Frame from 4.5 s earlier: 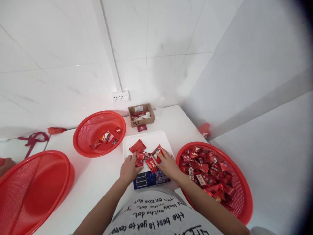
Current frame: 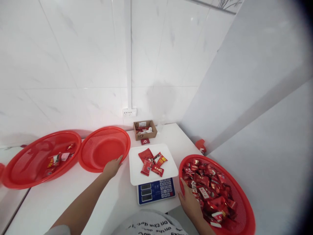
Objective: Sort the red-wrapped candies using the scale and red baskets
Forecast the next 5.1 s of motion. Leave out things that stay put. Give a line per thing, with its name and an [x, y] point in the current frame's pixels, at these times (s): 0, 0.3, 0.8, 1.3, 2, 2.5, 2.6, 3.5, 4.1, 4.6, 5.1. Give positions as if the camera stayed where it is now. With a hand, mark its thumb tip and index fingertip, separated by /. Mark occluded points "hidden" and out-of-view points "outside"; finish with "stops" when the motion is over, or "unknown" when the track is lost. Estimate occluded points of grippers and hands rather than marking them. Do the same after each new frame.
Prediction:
plain red candy packet: [145, 155] [145, 155] [148, 153] [144, 160] [119, 148] hidden hidden hidden hidden hidden hidden
red wrapped candy: [146, 168] [146, 168] [149, 166] [142, 165] [117, 149] hidden hidden hidden hidden hidden hidden
red candy with white lettering: [157, 170] [157, 170] [157, 170] [157, 170] [157, 170] [162, 165] [160, 162] hidden hidden hidden hidden
red and yellow candy: [160, 159] [160, 159] [160, 159] [160, 159] [160, 159] [162, 156] [160, 158] [128, 154] [105, 151] stops
left hand: [121, 162]/[122, 155] [126, 156]/[125, 150] [153, 172]/[152, 155] [144, 162]/[144, 158] [141, 161]/[140, 149] [168, 169]/[167, 161] [165, 168]/[165, 162] [121, 150]/[117, 145] [137, 187]/[138, 178] [147, 179]/[146, 171] [149, 183]/[148, 175]
right hand: [181, 191]/[182, 179] [181, 191]/[181, 179] [181, 191]/[181, 179] [181, 191]/[181, 179] [181, 191]/[181, 178] [181, 193]/[180, 179] [181, 193]/[180, 179] [181, 191]/[181, 177] [184, 194]/[184, 181] [187, 190]/[186, 183] [182, 174]/[181, 161]

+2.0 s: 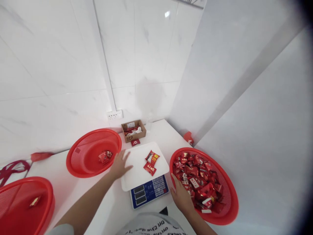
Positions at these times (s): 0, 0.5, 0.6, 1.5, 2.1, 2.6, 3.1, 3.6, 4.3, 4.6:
red candy with white lettering: [150, 168] [153, 164] [151, 162] hidden hidden hidden hidden hidden hidden hidden
red and yellow candy: [153, 157] [152, 156] [151, 158] [117, 160] [91, 162] stops
left hand: [131, 166]/[128, 153] [159, 169]/[157, 160] [156, 168]/[155, 162] [108, 158]/[103, 153] [129, 194]/[129, 183] [138, 183]/[137, 174] [140, 187]/[139, 179] [145, 189]/[145, 181] [147, 184]/[148, 178] [148, 185]/[150, 180]
right hand: [173, 188]/[172, 175] [173, 189]/[171, 176] [173, 190]/[171, 176] [173, 188]/[171, 174] [176, 190]/[175, 177] [178, 186]/[177, 179] [173, 170]/[171, 158] [176, 176]/[173, 165] [176, 173]/[172, 168] [183, 163]/[183, 158]

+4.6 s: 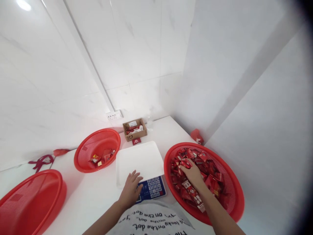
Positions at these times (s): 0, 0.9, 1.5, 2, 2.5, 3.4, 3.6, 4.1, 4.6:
red candy with gold emblem: hidden [139, 163] [140, 165] [143, 185] [145, 179] [127, 167] stops
dark red wrapped candy: hidden [132, 154] [132, 154] [132, 154] [132, 154] [141, 155] [138, 157] [135, 158] [135, 160]
red candy with white dots: [185, 164] [149, 160] [150, 159] [150, 159] [150, 159] [152, 159] [148, 160] [144, 163] [142, 164]
left hand: [140, 184]/[143, 179] [136, 182]/[137, 172] [139, 168]/[141, 163] [146, 183]/[144, 191] [145, 173]/[143, 184] [155, 168]/[157, 159] [152, 171]/[152, 161] [147, 174]/[148, 163] [144, 178]/[146, 169]
right hand: [181, 165]/[182, 159] [148, 165]/[150, 157] [152, 175]/[149, 170] [148, 178]/[149, 185] [152, 169]/[156, 180] [160, 181]/[162, 169] [164, 176]/[166, 166] [175, 173]/[169, 166] [185, 165]/[182, 163]

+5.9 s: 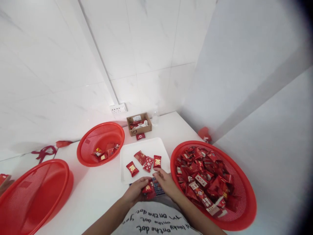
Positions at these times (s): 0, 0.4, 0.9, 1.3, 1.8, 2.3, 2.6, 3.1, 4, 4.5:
red candy with gold emblem: [132, 168] [132, 168] [132, 168] [132, 168] [132, 168] [132, 168] [131, 169] [131, 165] [132, 159] [133, 161]
dark red wrapped candy: [140, 157] [140, 157] [140, 157] [140, 157] [140, 157] [140, 157] [140, 157] [140, 155] [143, 148] [143, 151]
red candy with gold emblem: [157, 162] [157, 162] [157, 162] [157, 162] [157, 162] [157, 162] [157, 162] [157, 162] [164, 166] [165, 166]
red candy with gold emblem: [148, 189] [149, 185] [143, 181] [149, 186] [154, 185] [163, 176] [168, 173] stops
bunch of circle-patterned red candies: hidden hidden hidden hidden hidden hidden hidden hidden [147, 157] [149, 164]
left hand: [150, 179]/[151, 179] [153, 184]/[150, 172] [147, 179]/[139, 166] [151, 195]/[145, 171] [155, 186]/[154, 181] [142, 175]/[142, 170] [140, 173]/[141, 168] [151, 166]/[145, 155] [147, 159]/[149, 157] [150, 167]/[150, 166]
right hand: [154, 174]/[153, 170] [151, 185]/[149, 180] [155, 175]/[156, 164] [152, 184]/[150, 181] [156, 179]/[158, 188] [166, 174]/[165, 184] [171, 173]/[170, 182] stops

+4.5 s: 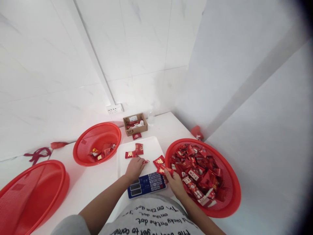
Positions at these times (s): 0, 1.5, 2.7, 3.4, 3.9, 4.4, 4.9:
red candy with gold emblem: [162, 170] [161, 170] [162, 170] [156, 168] [152, 153] stops
bunch of circle-patterned red candies: [145, 161] [142, 158] [146, 179] [144, 174] [148, 176] [153, 177] [148, 190]
left hand: [146, 164]/[145, 163] [145, 155]/[142, 158] [147, 180]/[146, 185] [147, 175]/[147, 181] [149, 177]/[150, 189] [154, 180]/[154, 190] [147, 183]/[146, 192]
right hand: [165, 169]/[164, 177] [165, 169]/[164, 176] [165, 170]/[164, 177] [156, 171]/[156, 174] [147, 176]/[147, 186] [151, 176]/[151, 182] [144, 190]/[143, 194]

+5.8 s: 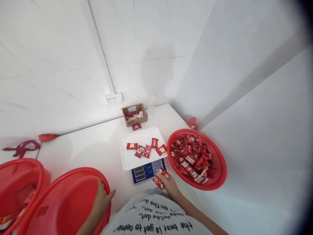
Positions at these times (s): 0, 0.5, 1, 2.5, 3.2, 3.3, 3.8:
red plastic basket: [67, 204] [81, 173] stops
bunch of circle-patterned red candies: [161, 178] [159, 183] [149, 183] [153, 177] [151, 184] [152, 184] [152, 180]
left hand: [112, 186]/[99, 177] [112, 176]/[112, 163] [150, 189]/[151, 188] [149, 181]/[150, 189] [153, 191]/[156, 189] [153, 190]/[156, 189] [153, 183]/[155, 186]
right hand: [157, 172]/[160, 179] [155, 179]/[156, 184] [144, 180]/[147, 184] [150, 179]/[147, 195] [149, 182]/[149, 191] [150, 182]/[149, 192] [150, 183]/[148, 190]

